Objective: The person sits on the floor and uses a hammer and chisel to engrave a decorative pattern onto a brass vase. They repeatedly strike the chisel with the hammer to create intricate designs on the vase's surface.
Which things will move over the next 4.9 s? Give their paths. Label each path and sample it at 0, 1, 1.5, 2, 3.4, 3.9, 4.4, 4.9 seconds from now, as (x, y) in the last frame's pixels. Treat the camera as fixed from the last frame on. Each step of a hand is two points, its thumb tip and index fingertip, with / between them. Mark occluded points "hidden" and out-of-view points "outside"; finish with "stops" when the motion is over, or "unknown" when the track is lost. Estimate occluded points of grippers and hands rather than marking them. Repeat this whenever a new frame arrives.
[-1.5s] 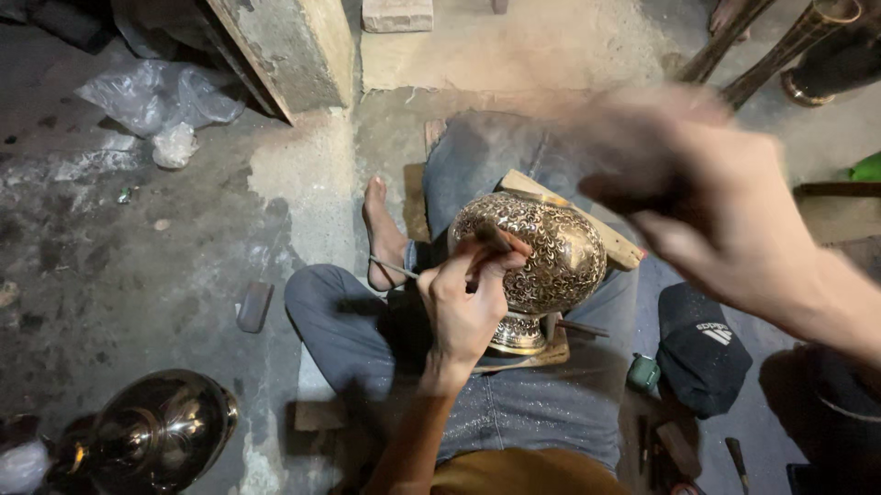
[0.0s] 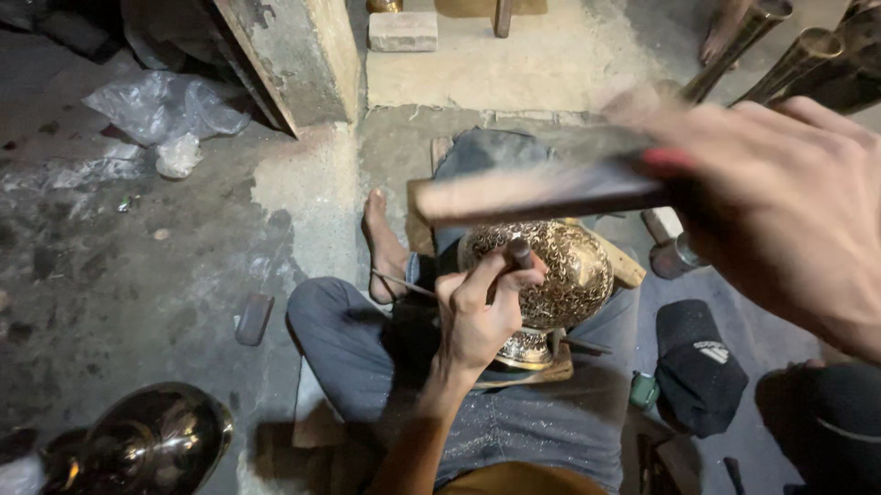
flat wooden mallet stick: (557, 190) (528, 230) (534, 182) (644, 129) (595, 269) (749, 296) (515, 186) (459, 145)
metal engraving chisel: (522, 257) (520, 259) (519, 260) (522, 259) hidden (484, 261) (493, 255) (490, 255)
left hand: (525, 264)/(530, 254) (522, 264)/(531, 250) (523, 268)/(530, 254) (524, 270)/(535, 255) (507, 271)/(518, 264) (501, 267)/(500, 266) (498, 256)/(504, 253) (499, 259)/(501, 258)
right hand: (689, 188)/(611, 155) (642, 216)/(598, 164) (644, 214)/(600, 146) (657, 229)/(638, 133) (683, 311)/(650, 230) (683, 294)/(710, 292) (610, 163)/(584, 117) (582, 149)/(507, 117)

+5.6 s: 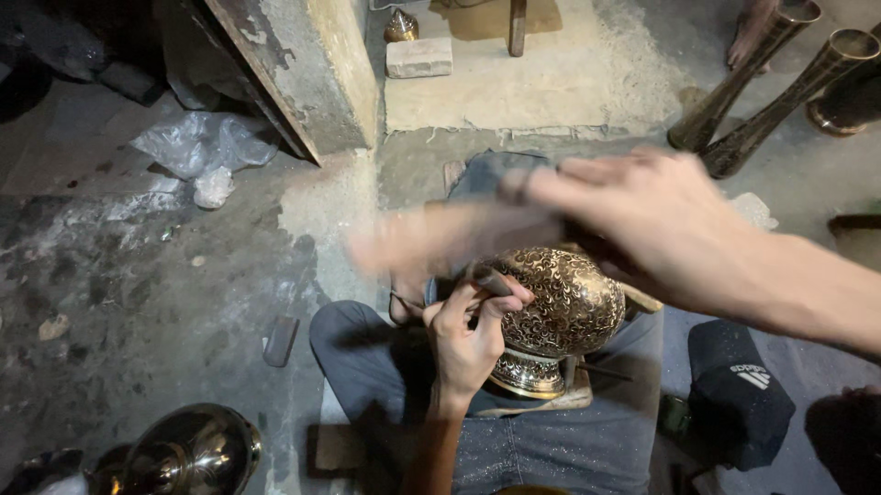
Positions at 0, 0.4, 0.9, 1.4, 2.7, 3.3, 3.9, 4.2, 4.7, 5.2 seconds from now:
flat wooden mallet stick: (468, 234) (466, 228) (489, 265) (750, 320) (771, 196) (781, 199) (656, 256) (676, 254) (813, 244) (775, 198)
metal engraving chisel: (498, 286) (501, 288) (494, 275) (487, 263) (570, 273) stops
left hand: (505, 287)/(511, 288) (498, 290)/(509, 285) (511, 291)/(522, 286) (500, 274)/(501, 272) (545, 285)/(577, 257) (539, 284)/(568, 266) (531, 289)/(569, 274) (537, 291)/(571, 286) (541, 279)/(577, 260) (548, 293)/(572, 265)
right hand: (592, 223)/(514, 185) (598, 222)/(520, 196) (586, 226)/(514, 182) (678, 309)/(708, 300) (693, 245)/(694, 183) (704, 257)/(700, 194) (700, 281)/(702, 223) (689, 286)/(690, 233) (727, 260)/(763, 205) (684, 241)/(688, 191)

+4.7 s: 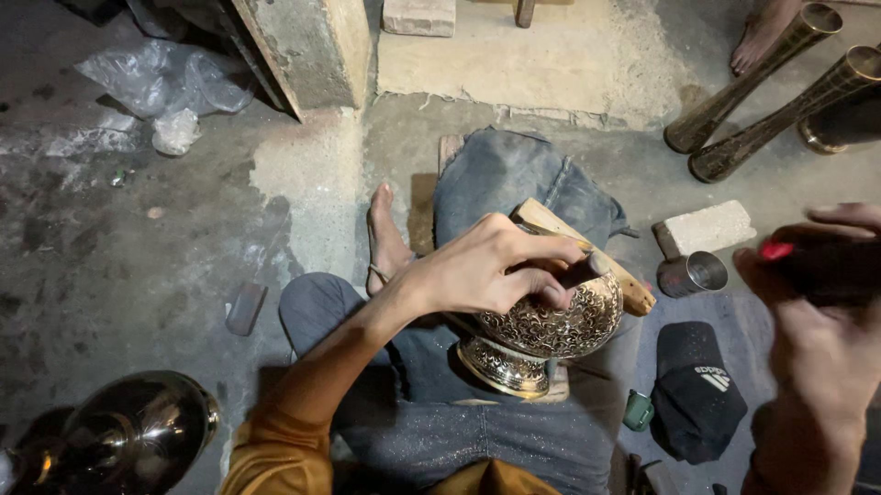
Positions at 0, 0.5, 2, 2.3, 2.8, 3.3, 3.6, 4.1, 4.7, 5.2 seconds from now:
flat wooden mallet stick: (833, 271) (807, 219) (735, 157) (595, 217) (790, 102) (624, 187) (709, 125) (604, 210) (640, 270) (719, 344)
metal engraving chisel: (580, 274) (575, 279) (555, 249) (550, 249) (551, 243) (551, 246) (552, 246) (556, 247) (558, 258) (548, 245)
left hand: (543, 275)/(583, 259) (547, 291)/(577, 264) (531, 259)/(563, 242) (527, 255)/(552, 246) (528, 255)/(544, 251) (530, 252)/(552, 241) (537, 259)/(556, 246) (540, 258)/(559, 251) (526, 256)/(560, 240) (546, 263)/(564, 243)
right hand: (738, 275)/(787, 224) (700, 252)/(715, 200) (720, 213)/(724, 149) (695, 240)/(676, 177) (662, 206)/(694, 114) (693, 232)/(679, 150) (662, 247)/(680, 161) (663, 265)/(645, 169) (700, 330)/(695, 242) (658, 334)/(691, 330)

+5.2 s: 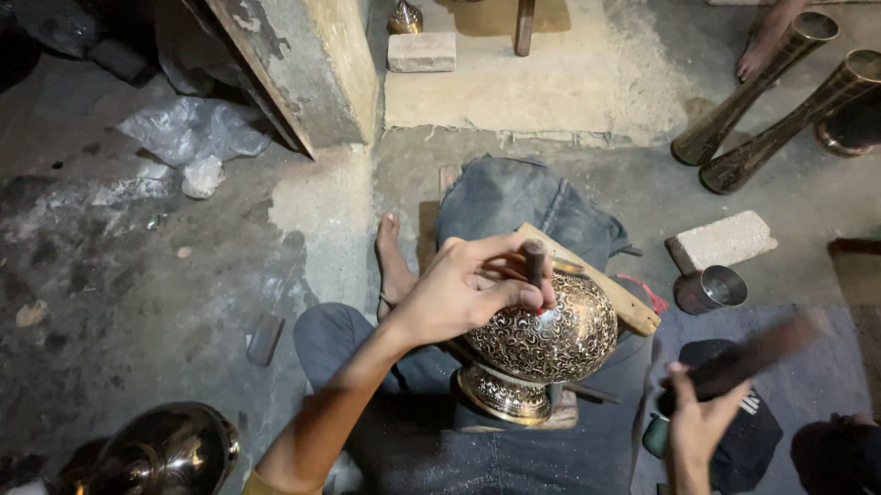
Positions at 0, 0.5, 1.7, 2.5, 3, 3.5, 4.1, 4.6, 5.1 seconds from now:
flat wooden mallet stick: (736, 362) (822, 225) (576, 252) (722, 333) (793, 315) (731, 301) (705, 295) (785, 283) (741, 313)
metal engraving chisel: (534, 269) (550, 267) (554, 287) (603, 294) (609, 305) (610, 304) (610, 307) (609, 306) (603, 303)
left hand: (533, 288)/(550, 267) (533, 277)/(557, 261) (536, 291)/(563, 265) (576, 303)/(622, 294) (580, 311)/(627, 303) (577, 303)/(616, 301) (581, 307)/(624, 303) (579, 310)/(633, 293) (575, 313)/(634, 296)
right hand: (671, 353)/(706, 348) (721, 273)/(758, 201) (647, 283)/(628, 201) (674, 354)/(699, 340) (742, 331)/(770, 296) (720, 322)/(746, 268) (697, 317)/(721, 258) (688, 315)/(719, 265) (705, 326)/(728, 293)

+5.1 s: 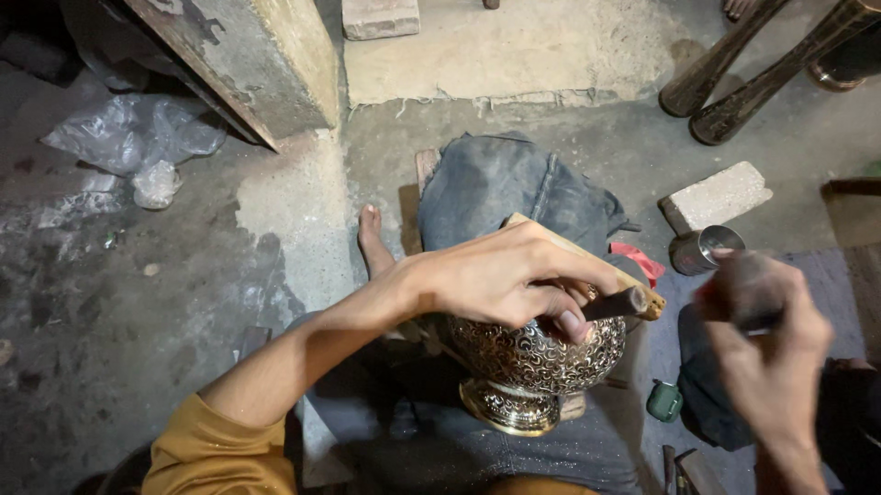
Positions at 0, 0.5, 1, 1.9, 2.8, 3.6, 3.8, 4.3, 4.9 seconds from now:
flat wooden mallet stick: (750, 292) (688, 307) (723, 331) (554, 189) (565, 185) (701, 245) (837, 199) (631, 196) (594, 240)
metal engraving chisel: (608, 305) (607, 312) (558, 272) (534, 255) (542, 258) (576, 278) (575, 276) (570, 281) (569, 287)
left hand: (578, 317)/(642, 296) (566, 306)/(612, 298) (553, 299)/(578, 263) (528, 269)/(543, 253) (531, 273)/(551, 250) (559, 291)/(581, 263) (546, 287)/(578, 261) (545, 294)/(567, 267) (547, 292)/(567, 270)
right hand: (712, 306)/(736, 270) (703, 326)/(721, 284) (661, 325)/(685, 319) (634, 212)/(597, 140) (632, 221)/(610, 156) (700, 295)/(710, 221) (717, 240)/(743, 173) (673, 262)/(678, 173) (673, 279)/(643, 199)

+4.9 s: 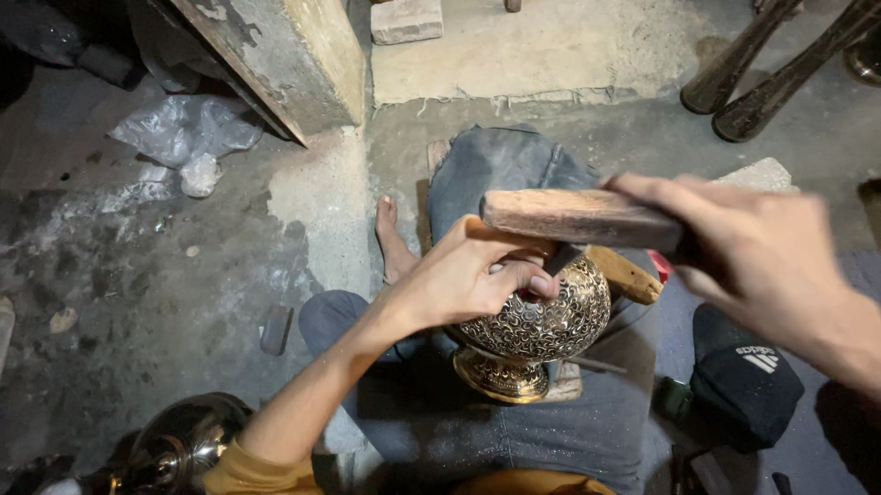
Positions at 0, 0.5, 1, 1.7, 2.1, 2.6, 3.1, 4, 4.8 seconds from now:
flat wooden mallet stick: (585, 220) (638, 182) (601, 199) (688, 170) (591, 213) (606, 188) (537, 216) (577, 196) (762, 314)
metal engraving chisel: (557, 263) (560, 249) (562, 250) (567, 250) (562, 255) (528, 255) (531, 259) (524, 254) (533, 261)
left hand: (535, 266)/(557, 248) (538, 263)/(563, 239) (532, 263)/(555, 237) (537, 261)/(563, 243) (534, 259)/(557, 244) (515, 272)/(531, 256) (515, 270)/(533, 245) (506, 268)/(522, 258) (528, 276)/(548, 249)
right hand: (663, 259)/(630, 179) (691, 239)/(673, 147) (640, 248)/(631, 162) (668, 239)/(685, 131) (653, 266)/(630, 178) (646, 236)/(646, 189) (644, 237)/(592, 157) (661, 224)/(614, 147) (697, 312)/(712, 313)

